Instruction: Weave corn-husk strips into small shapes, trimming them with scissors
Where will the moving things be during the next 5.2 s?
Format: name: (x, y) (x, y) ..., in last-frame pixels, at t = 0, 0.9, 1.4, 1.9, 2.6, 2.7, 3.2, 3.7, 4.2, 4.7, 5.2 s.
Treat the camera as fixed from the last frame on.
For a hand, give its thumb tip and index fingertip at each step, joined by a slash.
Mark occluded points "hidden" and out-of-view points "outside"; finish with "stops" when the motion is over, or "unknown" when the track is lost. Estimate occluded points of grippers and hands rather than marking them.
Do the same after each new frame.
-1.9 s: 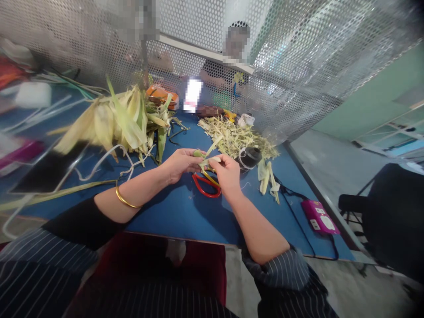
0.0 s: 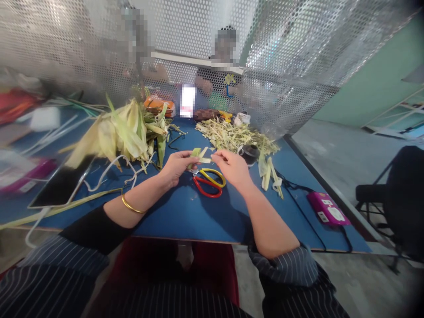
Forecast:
small woven corn-husk strip piece: (198, 156) (202, 162) (205, 166) (208, 173) (209, 182) (209, 182) (204, 164) (194, 154) (199, 154) stops
left hand: (202, 159)/(202, 157) (205, 166)/(201, 161) (206, 171)/(203, 164) (206, 177)/(210, 177) (216, 186)/(208, 192) (217, 189)/(209, 195) (209, 169)/(206, 173) (202, 153)/(200, 156) (205, 154)/(205, 158) (205, 157)/(204, 153) (203, 155)/(200, 151)
right hand: (213, 157)/(213, 159) (209, 163)/(210, 166) (207, 161)/(209, 157) (209, 164)/(209, 166) (208, 159)/(207, 163) (207, 160)/(206, 164) (208, 160)/(210, 165) (218, 153)/(215, 154) (198, 165)/(194, 167) (198, 171)/(200, 177) (194, 175)/(196, 182)

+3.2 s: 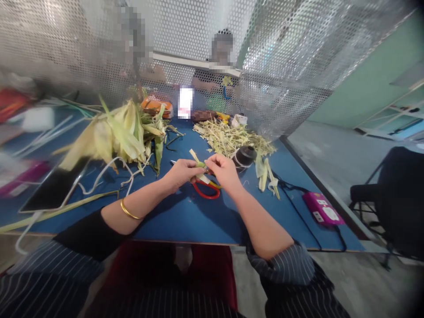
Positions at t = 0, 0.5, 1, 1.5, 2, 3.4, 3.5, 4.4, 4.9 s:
small woven corn-husk strip piece: (201, 166) (192, 157) (196, 156) (197, 156) (195, 157) (192, 155) (193, 156) (205, 177) (202, 174)
left hand: (207, 171)/(203, 176) (200, 156)/(198, 158) (203, 156)/(203, 160) (203, 160)/(202, 155) (200, 158)/(198, 154) (199, 159)/(197, 155) (199, 159)/(199, 153) (211, 185)/(205, 192) (211, 178)/(210, 183)
right hand: (206, 162)/(207, 167) (216, 155)/(213, 157) (196, 167)/(192, 169) (196, 173)/(198, 180) (192, 178)/(194, 184) (199, 168)/(202, 176) (201, 168)/(203, 176) (205, 163)/(208, 167) (203, 165)/(204, 170)

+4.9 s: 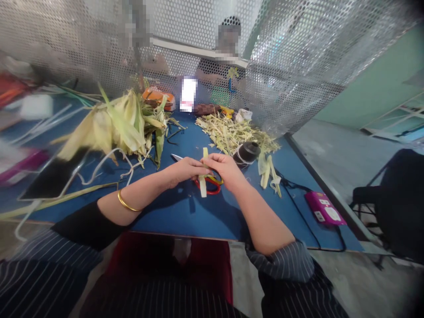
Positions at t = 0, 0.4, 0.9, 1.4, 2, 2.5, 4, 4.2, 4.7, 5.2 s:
small woven corn-husk strip piece: (204, 169) (204, 164) (200, 166) (202, 167) (202, 154) (200, 151) (198, 151) (197, 154) stops
left hand: (213, 173)/(211, 178) (212, 166)/(210, 173) (209, 162)/(207, 169) (210, 170)/(207, 176) (206, 156)/(207, 155) (206, 156)/(206, 152) (198, 153)/(198, 152) (205, 159)/(204, 157) stops
right hand: (205, 159)/(205, 164) (212, 151)/(208, 153) (206, 158)/(209, 162) (211, 155)/(212, 161) (226, 146)/(223, 151) (201, 162)/(198, 169) (210, 156)/(212, 154) (203, 161)/(205, 166) (205, 165)/(212, 173) (203, 164)/(203, 170)

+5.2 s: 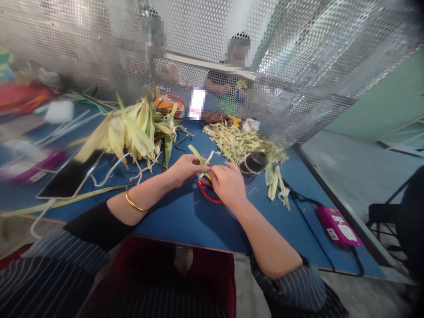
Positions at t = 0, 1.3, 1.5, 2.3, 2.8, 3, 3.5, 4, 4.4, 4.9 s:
small woven corn-husk strip piece: (203, 162) (204, 164) (205, 163) (210, 176) (213, 177) (212, 172) (209, 176) (206, 157) stops
left hand: (213, 168)/(210, 166) (213, 168)/(207, 170) (213, 164)/(204, 171) (218, 186)/(213, 189) (219, 186)/(215, 192) (219, 169)/(218, 178) (219, 179)/(215, 186) (212, 159)/(212, 157) stops
right hand: (211, 172)/(210, 177) (211, 175)/(214, 184) (215, 164)/(215, 174) (211, 169)/(210, 171) (212, 167)/(216, 173) (226, 156)/(221, 159) (216, 163)/(216, 169) (206, 169)/(204, 174) (205, 170)/(204, 179) (212, 165)/(209, 172)

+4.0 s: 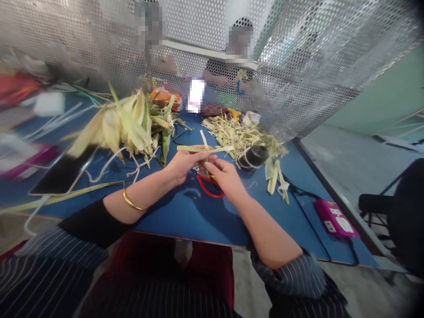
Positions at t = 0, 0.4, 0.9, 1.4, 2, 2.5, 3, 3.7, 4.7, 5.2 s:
small woven corn-husk strip piece: (205, 151) (206, 153) (205, 152) (205, 156) (204, 156) (206, 158) (210, 163) (212, 168) (216, 174) (213, 170)
left hand: (211, 152)/(212, 150) (213, 156)/(213, 151) (212, 154)/(212, 150) (213, 157)/(213, 157) (209, 151)/(210, 154) (216, 160)/(214, 163) (216, 154)/(217, 164) (221, 173)/(214, 178) (225, 179)/(220, 188) (221, 169)/(219, 176)
right hand: (205, 163)/(203, 168) (205, 164)/(203, 174) (211, 158)/(208, 166) (213, 162)/(212, 164) (221, 153)/(217, 161) (212, 162)/(212, 169) (220, 155)/(218, 158) (217, 159)/(218, 164) (215, 160)/(218, 166) (219, 157)/(220, 164)

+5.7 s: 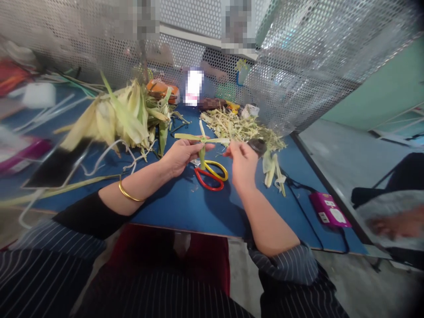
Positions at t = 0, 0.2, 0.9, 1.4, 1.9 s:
right hand: (235, 140)/(230, 149) (205, 155)/(204, 159) (205, 157)/(205, 166) (221, 146)/(217, 149) (209, 156)/(209, 164)

